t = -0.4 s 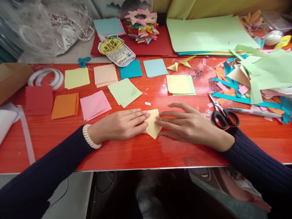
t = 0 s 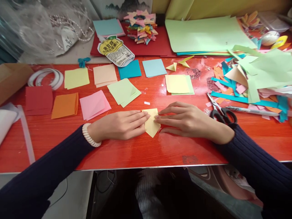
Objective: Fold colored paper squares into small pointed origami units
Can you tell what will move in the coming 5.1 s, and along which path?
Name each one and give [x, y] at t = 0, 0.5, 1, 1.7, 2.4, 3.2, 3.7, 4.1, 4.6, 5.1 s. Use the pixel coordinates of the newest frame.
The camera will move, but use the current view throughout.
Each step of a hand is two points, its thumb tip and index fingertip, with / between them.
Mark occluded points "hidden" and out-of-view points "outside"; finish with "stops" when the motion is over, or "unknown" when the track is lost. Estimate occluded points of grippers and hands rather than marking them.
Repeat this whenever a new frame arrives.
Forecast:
folded pale yellow origami paper: [152, 122] [151, 121] [151, 117] [151, 118] [151, 118] [150, 115] [151, 115] [150, 114] [153, 114] [150, 114]
left hand: [140, 126]/[143, 127] [140, 129]/[146, 125] [139, 124]/[145, 122] [140, 128]/[140, 127] [143, 132]/[148, 121] [147, 126]/[145, 126] [148, 125]/[149, 121] [146, 127]/[149, 124] [144, 127]/[154, 120] [144, 127]/[152, 118]
right hand: [163, 130]/[157, 122] [164, 124]/[156, 122] [161, 128]/[156, 121] [161, 126]/[160, 125] [161, 126]/[159, 125] [157, 124]/[157, 126] [157, 119]/[159, 122] [156, 118]/[159, 121] [161, 110]/[163, 110] [164, 122]/[157, 119]

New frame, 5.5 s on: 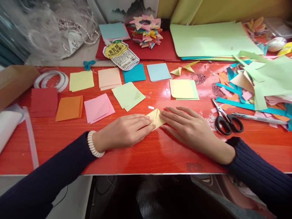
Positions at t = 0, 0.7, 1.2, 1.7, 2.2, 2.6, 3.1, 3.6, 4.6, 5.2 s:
folded pale yellow origami paper: [156, 119] [155, 124] [156, 124] [156, 126] [155, 124] [154, 122] [154, 119] [152, 118] stops
left hand: [146, 132]/[156, 128] [144, 134]/[155, 131] [143, 135]/[158, 132] [147, 135]/[152, 123] [148, 130]/[148, 125] [144, 127]/[150, 125] [150, 125]/[147, 126] [149, 120]/[144, 123] [148, 122]/[143, 122] [149, 120]/[145, 120]
right hand: [165, 127]/[160, 117] [165, 128]/[155, 117] [168, 126]/[163, 120] [163, 133]/[159, 121] [162, 133]/[156, 124] [167, 129]/[157, 126] [163, 122]/[159, 123] [159, 116]/[159, 119] [160, 119]/[162, 121] [159, 116]/[157, 119]

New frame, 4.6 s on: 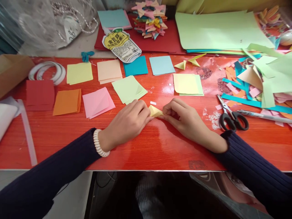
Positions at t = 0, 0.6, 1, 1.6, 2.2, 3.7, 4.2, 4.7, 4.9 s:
left hand: [150, 118]/[145, 118] [151, 116]/[147, 116] [147, 113]/[145, 118] [152, 113]/[145, 117] [152, 113]/[144, 116] [147, 111]/[145, 115] stops
right hand: [163, 115]/[164, 116] [161, 112]/[159, 115] [157, 118]/[163, 117] [159, 116]/[165, 122] [158, 116]/[164, 122] [161, 116]/[164, 119] [162, 118]/[171, 122] [163, 116]/[166, 119] [166, 113]/[165, 111]

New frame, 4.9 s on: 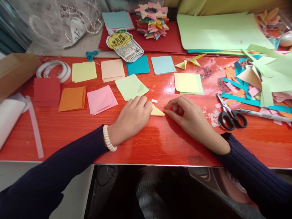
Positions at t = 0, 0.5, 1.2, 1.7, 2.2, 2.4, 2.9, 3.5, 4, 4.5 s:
folded pale yellow origami paper: [155, 111] [154, 111] [153, 109] [153, 109] [155, 108] [154, 109] [153, 108] [157, 110] [165, 104] [169, 103]
left hand: [149, 109]/[146, 112] [149, 109]/[145, 112] [145, 108]/[142, 112] [143, 109]/[143, 113] [157, 128]/[158, 111] [153, 128]/[151, 110] [146, 117]/[146, 112] [151, 111]/[149, 112] [161, 111]/[158, 105] [162, 108]/[156, 108]
right hand: [167, 110]/[166, 109] [163, 123]/[158, 115] [164, 119]/[158, 111] [164, 119]/[159, 110] [165, 119]/[158, 111] [166, 119]/[160, 111] [163, 122]/[159, 113] [169, 112]/[166, 96] [172, 103]/[169, 107] [174, 107]/[169, 92]

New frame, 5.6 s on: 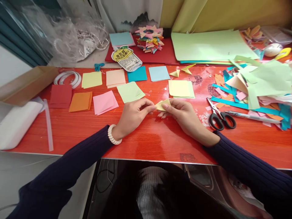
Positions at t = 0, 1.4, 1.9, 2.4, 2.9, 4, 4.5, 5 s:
folded pale yellow origami paper: [162, 106] [161, 107] [162, 111] [161, 107] [159, 113] [160, 113] [161, 115] [159, 103]
left hand: [157, 107]/[155, 110] [158, 109]/[156, 115] [160, 106]/[157, 111] [159, 105]/[157, 107] [154, 115]/[154, 114] [157, 114]/[156, 114] [156, 116]/[155, 114] [160, 112]/[161, 102]
right hand: [164, 105]/[160, 109] [158, 107]/[160, 113] [158, 110]/[160, 115] [161, 108]/[159, 112] [165, 116]/[162, 115] [164, 111]/[161, 112] [166, 110]/[160, 103] [158, 117]/[154, 113]

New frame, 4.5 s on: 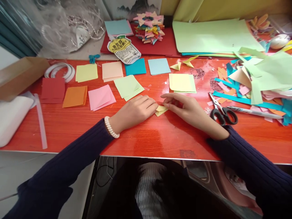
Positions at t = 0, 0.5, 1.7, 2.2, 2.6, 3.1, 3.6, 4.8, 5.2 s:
folded pale yellow origami paper: [161, 110] [160, 98] [161, 108] [162, 108] [163, 108] [162, 108] [163, 106] [160, 102] [162, 104]
left hand: [156, 111]/[154, 110] [160, 107]/[161, 96] [156, 109]/[155, 109] [159, 110]/[157, 112] [159, 111]/[159, 109] [158, 114]/[160, 113] [158, 114]/[162, 111] [161, 101]/[161, 90] [161, 110]/[168, 96]
right hand: [166, 105]/[160, 98] [158, 112]/[153, 108] [167, 108]/[162, 109] [163, 103]/[163, 105] [161, 102]/[162, 103] [160, 102]/[162, 102] [164, 102]/[163, 101] [158, 106]/[160, 112] [161, 105]/[160, 111]

